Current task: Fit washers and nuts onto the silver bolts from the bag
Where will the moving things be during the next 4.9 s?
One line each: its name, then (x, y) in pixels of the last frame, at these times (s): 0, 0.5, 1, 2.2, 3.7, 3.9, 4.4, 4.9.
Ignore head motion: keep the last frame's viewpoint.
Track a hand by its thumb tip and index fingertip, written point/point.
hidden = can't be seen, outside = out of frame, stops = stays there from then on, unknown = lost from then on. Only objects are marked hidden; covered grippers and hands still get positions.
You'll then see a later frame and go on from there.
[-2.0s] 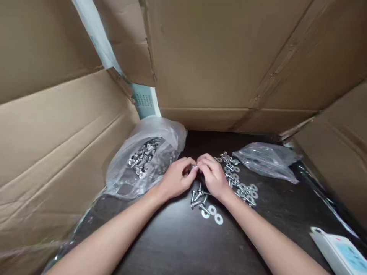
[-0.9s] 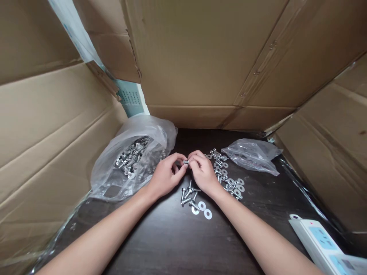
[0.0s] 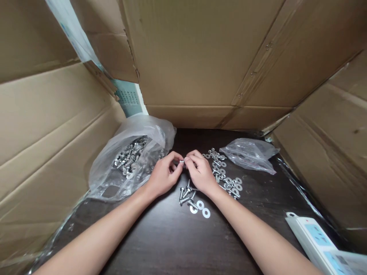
right hand: (186, 157)/(186, 168) (188, 161)/(188, 164) (188, 157)/(187, 167) (187, 161)/(188, 155) stops

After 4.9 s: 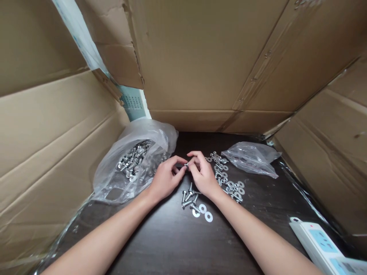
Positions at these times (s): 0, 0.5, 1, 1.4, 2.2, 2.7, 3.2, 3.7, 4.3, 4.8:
left hand: (185, 168)/(188, 164) (186, 167)/(187, 164) (186, 169)/(187, 166) (185, 171)/(185, 168) (185, 172)/(186, 168) (186, 171)/(186, 168) (186, 173)/(186, 170) (186, 173)/(186, 170) stops

